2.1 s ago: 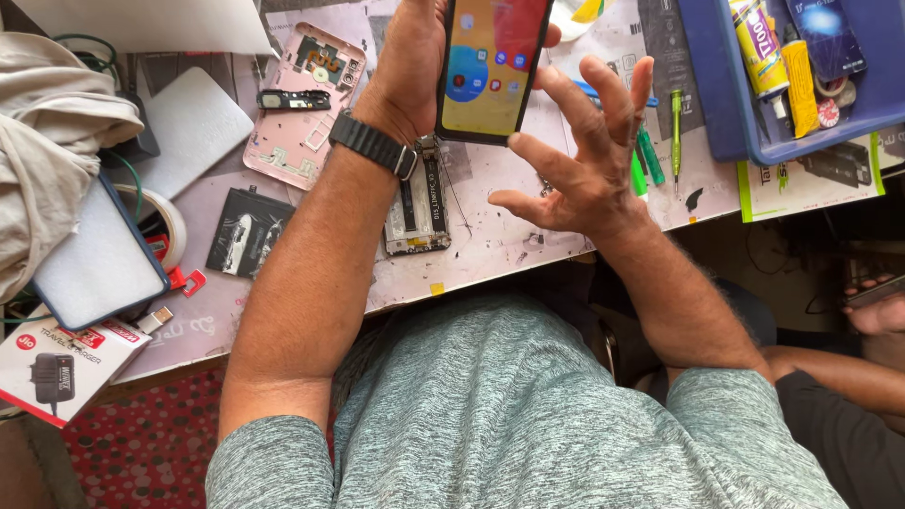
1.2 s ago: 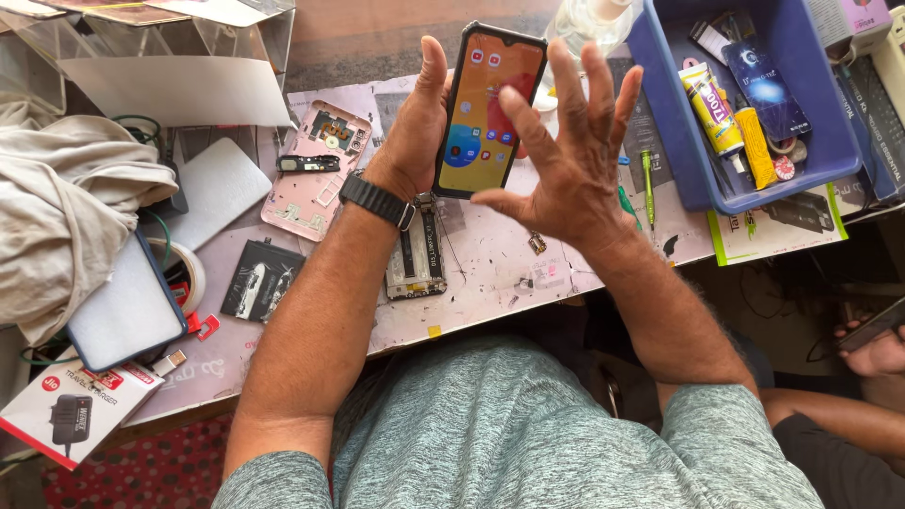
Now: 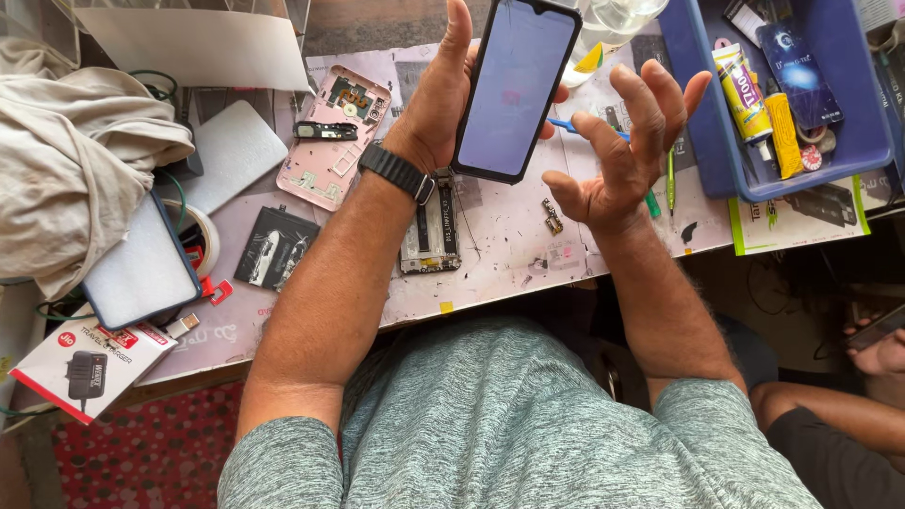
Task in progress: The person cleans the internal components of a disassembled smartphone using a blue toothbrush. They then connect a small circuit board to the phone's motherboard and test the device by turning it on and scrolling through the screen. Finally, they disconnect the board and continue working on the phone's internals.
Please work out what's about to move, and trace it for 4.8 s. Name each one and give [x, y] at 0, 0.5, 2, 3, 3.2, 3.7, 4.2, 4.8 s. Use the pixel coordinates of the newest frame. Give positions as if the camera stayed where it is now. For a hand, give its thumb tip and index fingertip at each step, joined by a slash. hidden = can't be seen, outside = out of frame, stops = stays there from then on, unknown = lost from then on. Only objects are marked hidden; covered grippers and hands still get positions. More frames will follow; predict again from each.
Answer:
black smartphone: [516, 88] [516, 89] [514, 97] [519, 104] [518, 102] [519, 96] [499, 98] [516, 94]
left hand: [450, 14]/[552, 45] [448, 16]/[551, 42] [452, 1]/[552, 57] [470, 10]/[555, 82] [466, 12]/[548, 78] [467, 7]/[547, 78] [461, 34]/[536, 68] [458, 6]/[553, 55]
right hand: [537, 179]/[566, 119] [526, 187]/[552, 130] [496, 184]/[518, 80] [524, 205]/[564, 99] [512, 218]/[543, 141] [512, 221]/[540, 167] [476, 251]/[478, 174] [505, 195]/[544, 110]

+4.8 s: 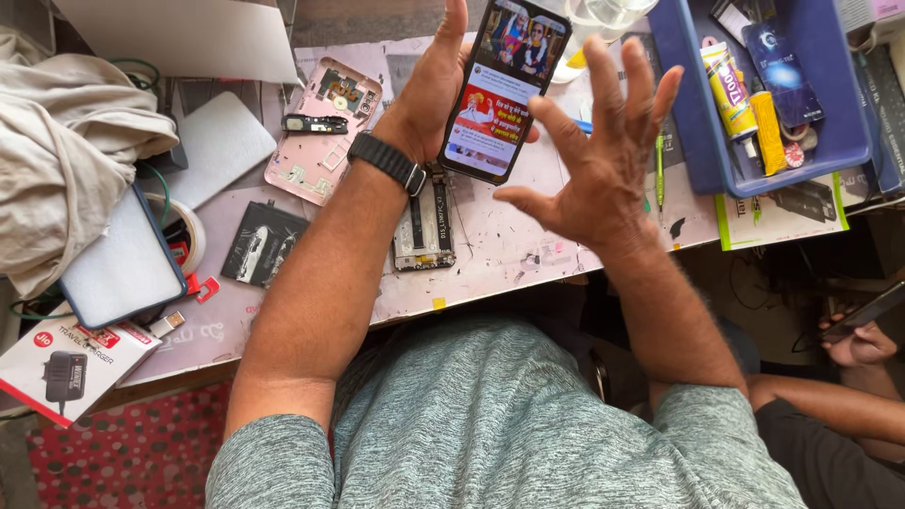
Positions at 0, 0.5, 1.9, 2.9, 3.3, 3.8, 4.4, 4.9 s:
black smartphone: [505, 89] [507, 83] [508, 81] [504, 84] [497, 78] [497, 78] stops
right hand: [494, 190]/[533, 105] [501, 167]/[542, 80] [480, 141]/[524, 9] [582, 161]/[638, 128] [532, 205]/[570, 168] [489, 150]/[519, 59] [553, 149]/[601, 83] [557, 153]/[602, 99]

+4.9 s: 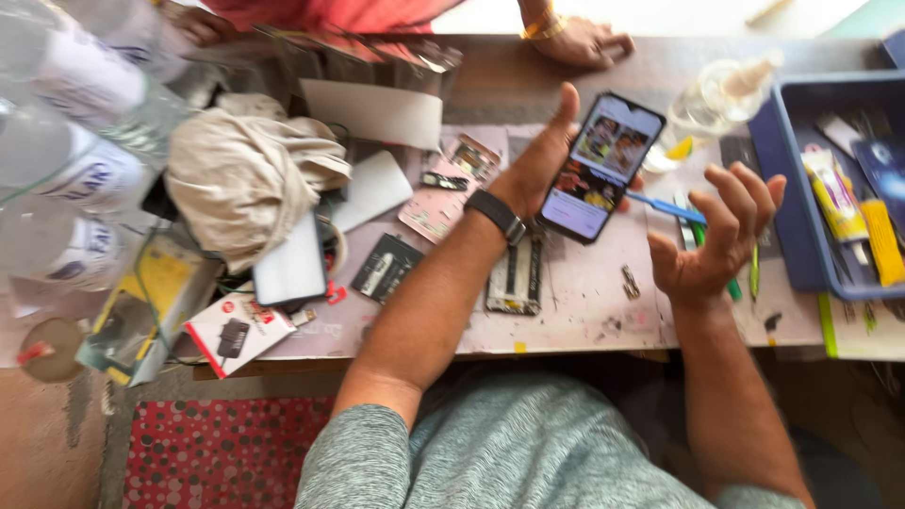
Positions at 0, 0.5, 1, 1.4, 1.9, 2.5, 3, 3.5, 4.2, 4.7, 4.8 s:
left hand: [564, 88]/[639, 143] [562, 95]/[640, 139] [558, 101]/[635, 137] [557, 106]/[629, 142] [556, 107]/[628, 140] [557, 108]/[632, 144] [561, 109]/[631, 149] [570, 116]/[629, 144] [578, 114]/[633, 143] [570, 106]/[639, 145] [572, 107]/[643, 149]
right hand: [647, 236]/[691, 196] [568, 250]/[600, 181] [586, 260]/[621, 223] [584, 257]/[618, 239] [592, 256]/[623, 243] [590, 251]/[621, 240] [565, 256]/[602, 203] [572, 258]/[604, 220] [595, 264]/[657, 210] [599, 260]/[651, 210] [602, 258]/[654, 208]

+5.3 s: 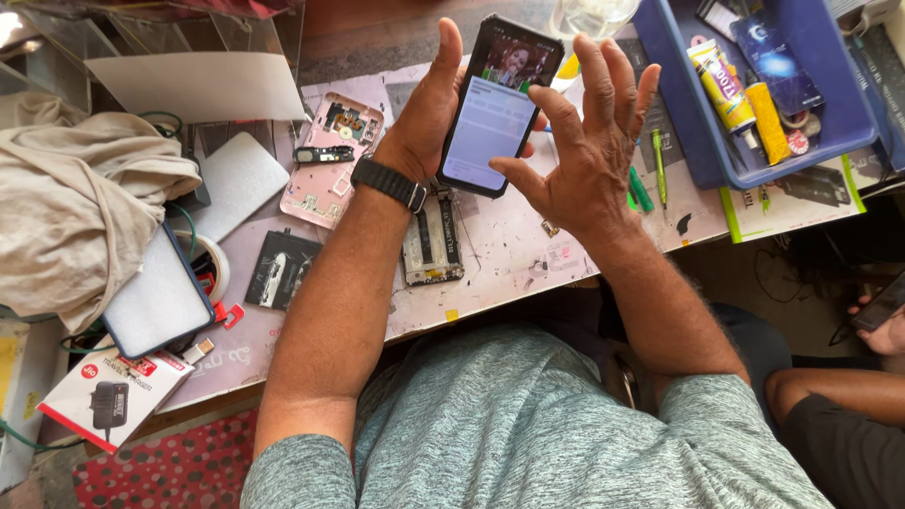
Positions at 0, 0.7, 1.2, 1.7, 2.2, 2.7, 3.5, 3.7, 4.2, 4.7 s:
black smartphone: [499, 106] [499, 106] [500, 107] [495, 87] [500, 91] [507, 96] [502, 96] [499, 92] [478, 48] outside
left hand: [438, 33]/[538, 77] [438, 34]/[534, 70] [439, 34]/[537, 69] [426, 24]/[531, 44] [459, 49]/[536, 41] [459, 58]/[545, 50] [453, 59]/[534, 54] [438, 37]/[529, 49] outside/[510, 27] outside/[445, 16]
right hand: [484, 162]/[532, 95] [513, 154]/[561, 89] [516, 157]/[563, 92] [557, 120]/[478, 133] [563, 114]/[467, 137] [554, 114]/[465, 136] [549, 116]/[462, 138] [546, 111]/[462, 128] [544, 53]/[447, 68] [542, 12]/[437, 22]

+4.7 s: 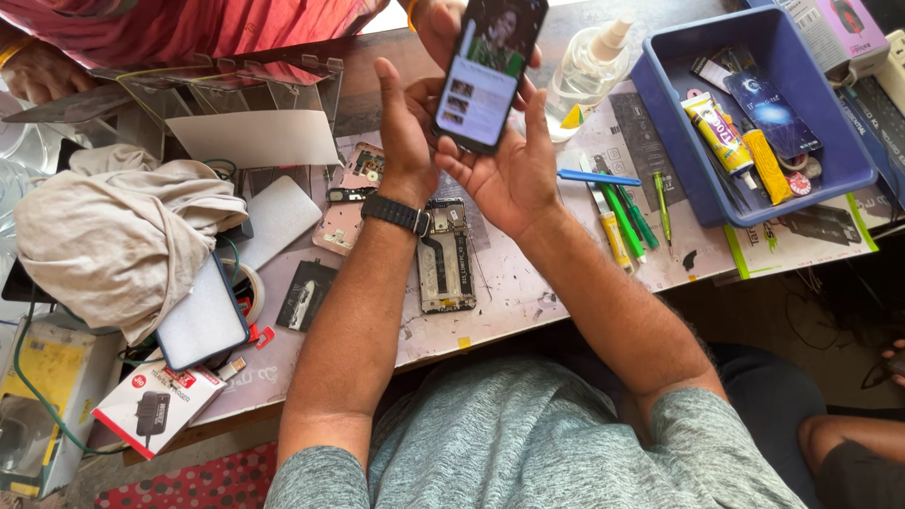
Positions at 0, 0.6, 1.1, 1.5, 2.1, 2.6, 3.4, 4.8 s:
disassembled phone chassis: [445, 254] [445, 254] [445, 254] [445, 254] [445, 254] [445, 254] [442, 272] [414, 242]
small circuit board: hidden hidden hidden [540, 268] [502, 284] [492, 291] [492, 291] [471, 286]
left hand: [378, 69]/[466, 88] [350, 136]/[374, 125] [444, 317]/[420, 336] [417, 323]/[396, 336] [390, 309]/[376, 290] [432, 336]/[398, 297] [427, 322]/[400, 284] [431, 271]/[422, 233]
right hand: [547, 84]/[458, 93] [583, 167]/[505, 158] [521, 240]/[521, 228] [548, 279]/[548, 255] [508, 292]/[502, 275] [439, 234]/[444, 209] [442, 228]/[446, 221] [487, 286]/[480, 271]

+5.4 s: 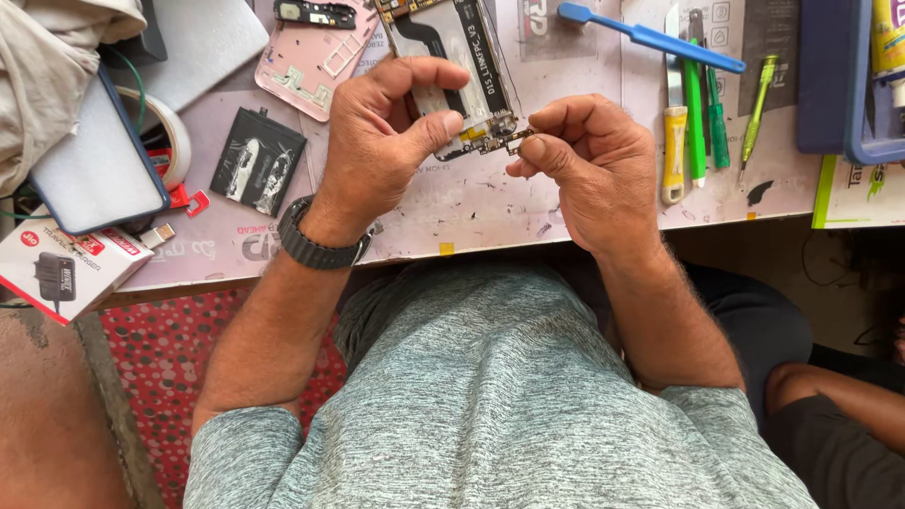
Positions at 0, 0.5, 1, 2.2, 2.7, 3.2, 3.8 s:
disassembled phone chassis: [447, 59] [434, 60] [430, 51] [403, 35] [407, 42] stops
small circuit board: [503, 140] [500, 139] [514, 138] [510, 114] [506, 114] [505, 113] [520, 115]
left hand: [461, 121]/[460, 83] [453, 115]/[452, 81] [448, 110]/[450, 71] [434, 93]/[424, 54] [437, 101]/[428, 65] stops
right hand: [536, 140]/[536, 120] [533, 147]/[530, 125] [530, 144]/[535, 141] [512, 137]/[517, 111] [495, 131]/[520, 61] [498, 138]/[519, 72] [515, 135]/[522, 116]

